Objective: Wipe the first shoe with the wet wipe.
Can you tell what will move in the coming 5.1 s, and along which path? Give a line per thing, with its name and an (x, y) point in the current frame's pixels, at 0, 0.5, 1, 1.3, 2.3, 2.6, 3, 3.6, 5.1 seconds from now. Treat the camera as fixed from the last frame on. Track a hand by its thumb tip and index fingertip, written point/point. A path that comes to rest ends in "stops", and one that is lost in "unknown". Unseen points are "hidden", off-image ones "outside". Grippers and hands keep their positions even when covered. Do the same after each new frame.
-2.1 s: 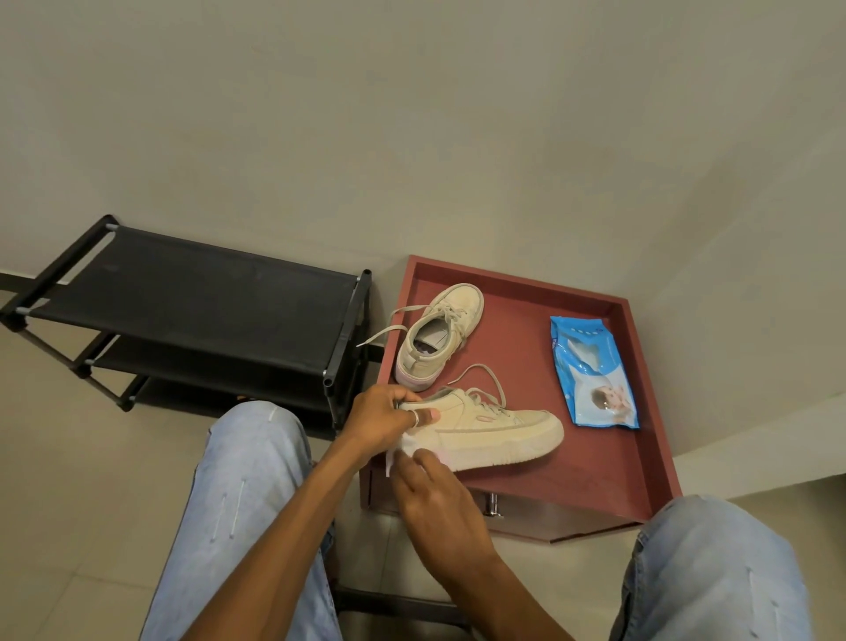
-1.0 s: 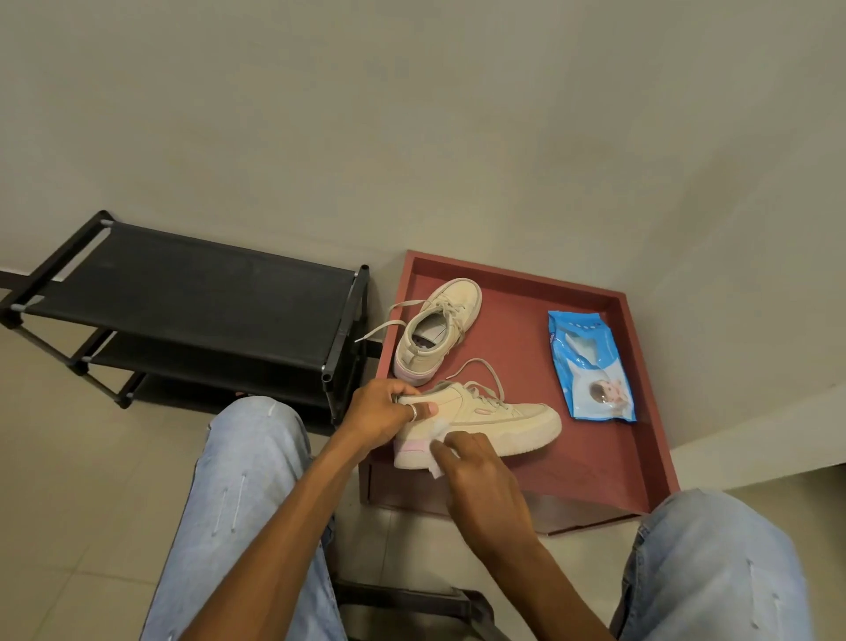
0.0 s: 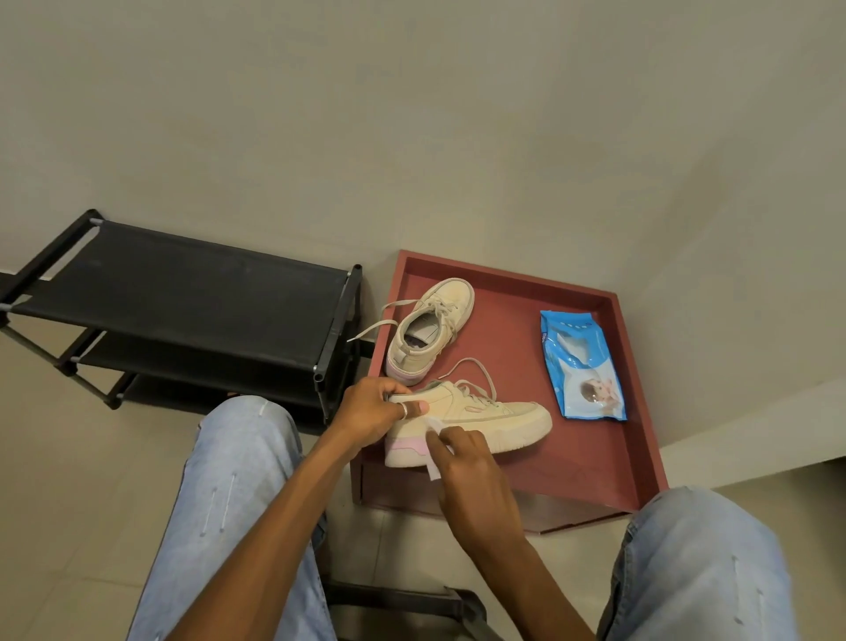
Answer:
white wet wipe: (434, 440) (447, 439) (454, 436) (481, 428) (455, 439) (461, 434) (481, 429) (524, 423) (532, 413)
right hand: (448, 504)/(433, 447) (459, 486)/(448, 444) (468, 493)/(465, 435) (492, 441)/(493, 429) (476, 484)/(463, 441) (463, 500)/(467, 448) (490, 467)/(490, 443) (540, 448)/(535, 435) (555, 437)/(540, 414)

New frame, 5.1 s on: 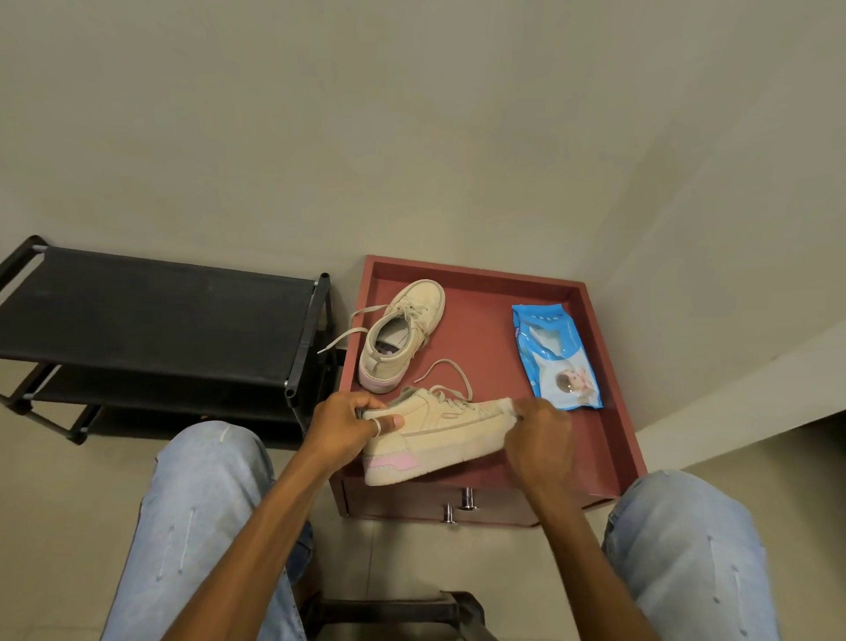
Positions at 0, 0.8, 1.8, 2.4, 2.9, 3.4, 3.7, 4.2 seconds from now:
cream sneaker with pink heel: (440, 434) (444, 435) (447, 435) (458, 446) (445, 429) (454, 438) (458, 440) (463, 417)
white wet wipe: (508, 410) (519, 401) (458, 450) (381, 471) (497, 442) (456, 458) (461, 460) (430, 441)
left hand: (399, 420)/(392, 415) (403, 424)/(394, 419) (407, 428)/(394, 426) (414, 433)/(404, 428) (419, 433)/(396, 428) (422, 492)/(414, 463) (404, 498)/(415, 474) (419, 432)/(410, 454)
right hand: (531, 432)/(516, 410) (537, 420)/(530, 425) (460, 501)/(461, 469) (397, 497)/(385, 471) (506, 445)/(503, 427) (472, 470)/(459, 448) (476, 469)/(468, 447) (432, 465)/(446, 449)

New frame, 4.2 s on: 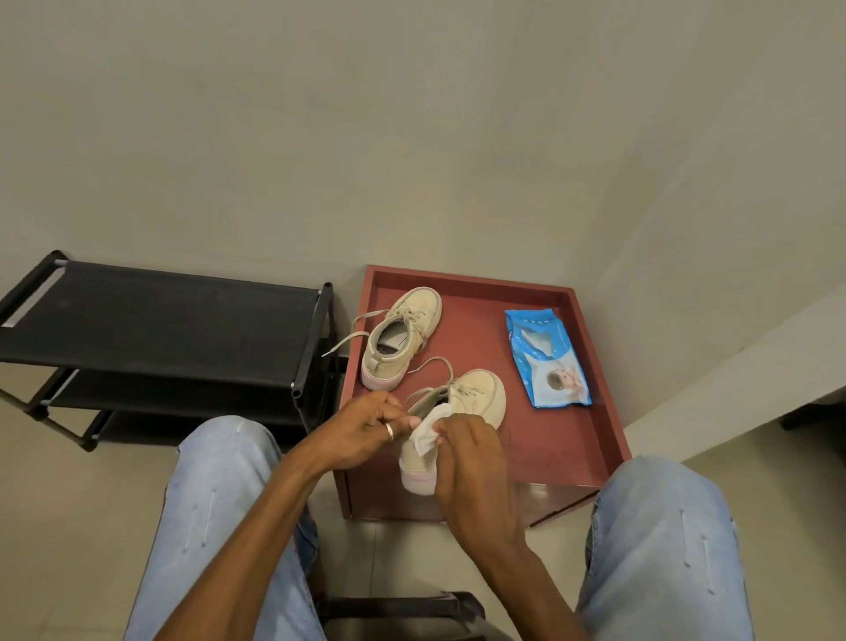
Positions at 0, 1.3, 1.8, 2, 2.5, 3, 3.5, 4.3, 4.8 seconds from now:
cream sneaker with pink heel: (459, 408) (450, 420) (451, 414) (446, 417) (475, 413) (480, 390) (474, 397) (453, 392) (438, 413)
white wet wipe: (428, 431) (397, 466) (431, 473) (508, 410) (490, 393) hidden hidden hidden (557, 386)
left hand: (418, 422)/(410, 443) (426, 404)/(414, 426) (431, 390)/(418, 418) (435, 371)/(411, 408) (477, 351)/(441, 395) (412, 353)/(413, 341) (419, 334)/(420, 332) (397, 422)/(385, 391) (402, 436)/(377, 398)
right hand: (431, 452)/(443, 438) (409, 499)/(404, 465) (444, 496)/(439, 491) (510, 422)/(505, 407) (426, 447)/(468, 385) (524, 411)/(525, 363) (522, 418)/(519, 367) (516, 395)/(501, 368) (569, 373)/(564, 365)

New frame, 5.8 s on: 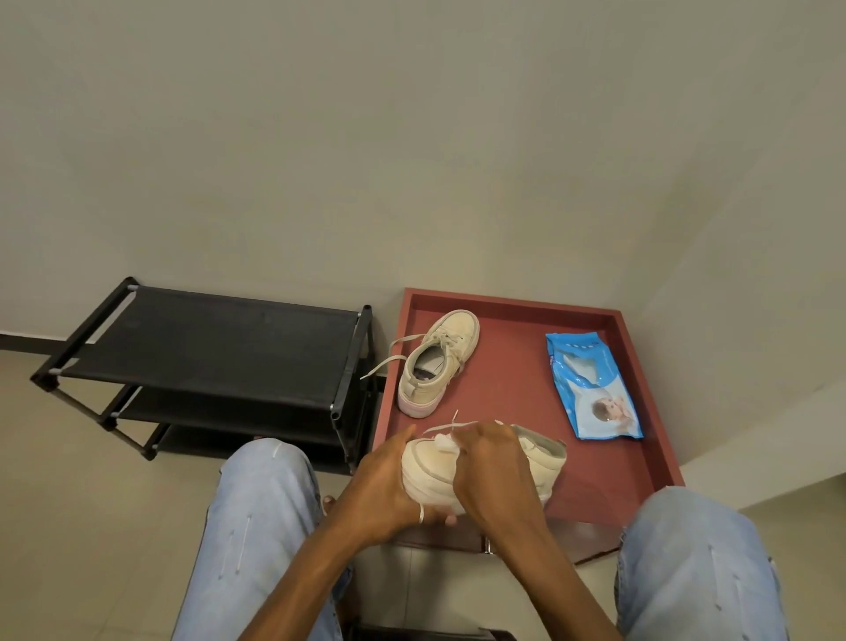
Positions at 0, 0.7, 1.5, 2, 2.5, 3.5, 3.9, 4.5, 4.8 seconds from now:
cream sneaker with pink heel: (456, 465) (494, 452) (484, 448) (476, 446) (460, 454) (456, 455) (457, 456) (464, 461) (462, 461)
white wet wipe: (446, 443) (423, 474) (426, 460) (453, 456) (463, 451) (479, 454) (472, 457) (490, 438) (482, 452)
left hand: (460, 510)/(421, 425) (449, 503)/(425, 426) (440, 489)/(418, 430) (443, 501)/(419, 435) (441, 492)/(416, 433) (440, 495)/(414, 434) (439, 498)/(414, 436) stops
right hand: (473, 465)/(450, 447) (450, 503)/(433, 482) (449, 510)/(434, 464) (471, 504)/(454, 469) (490, 483)/(475, 465) (504, 478)/(480, 463) (486, 468)/(478, 474) (516, 471)/(495, 465) (500, 480)/(479, 473)

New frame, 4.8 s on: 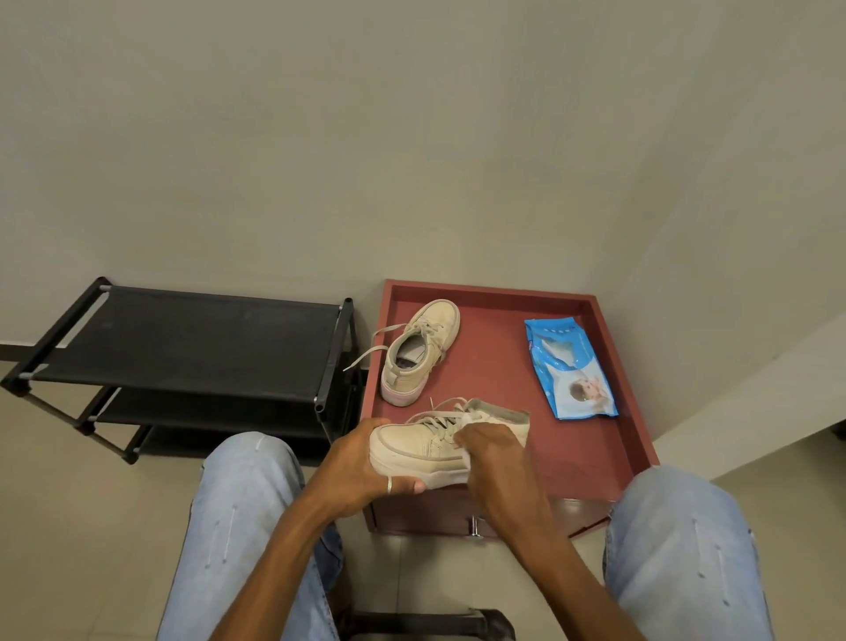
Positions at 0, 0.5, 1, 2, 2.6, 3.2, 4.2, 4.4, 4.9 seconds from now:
white wet wipe: (463, 434) (449, 458) (435, 451) (453, 417) (500, 408) (517, 428) (490, 425) stops
left hand: (424, 485)/(400, 424) (423, 486)/(400, 425) (425, 482)/(399, 424) (423, 472)/(402, 415) (422, 465)/(404, 424) (421, 464)/(404, 424) (422, 462)/(405, 425) (424, 465)/(406, 426) (423, 457)/(406, 424)
right hand: (481, 460)/(461, 454) (464, 460)/(448, 445) (452, 479)/(439, 455) (473, 448)/(453, 434) (515, 435)/(501, 418) (532, 438)/(524, 425) (503, 449)/(490, 422) (458, 465)/(447, 435) (509, 440)/(499, 427)

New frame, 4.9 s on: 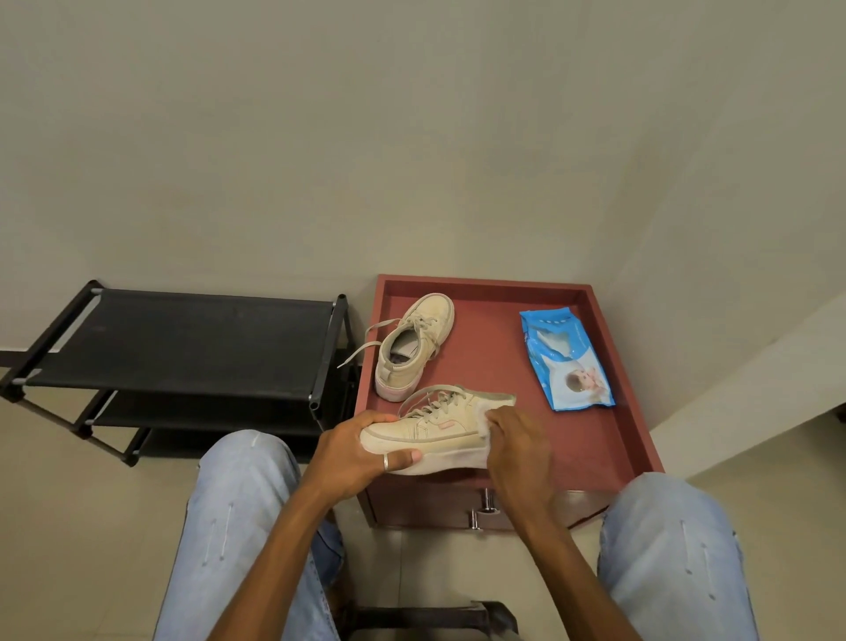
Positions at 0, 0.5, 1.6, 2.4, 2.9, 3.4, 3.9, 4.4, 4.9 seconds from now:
cream sneaker with pink heel: (442, 432) (444, 433) (465, 433) (446, 418) (445, 417) (444, 415) (440, 418) stops
white wet wipe: (485, 424) (518, 412) (358, 426) (423, 444) (437, 441) (439, 441) (450, 438) (452, 436) (456, 427)
left hand: (417, 453)/(399, 419) (418, 465)/(398, 420) (390, 434)/(376, 408) (422, 470)/(391, 404) (420, 468)/(393, 411) stops
right hand: (503, 432)/(493, 420) (521, 419)/(516, 407) (367, 434)/(361, 424) (439, 466)/(420, 440) (452, 456)/(435, 434) (452, 456)/(435, 438) (462, 458)/(447, 434) (462, 454)/(451, 434) (468, 445)/(458, 429)

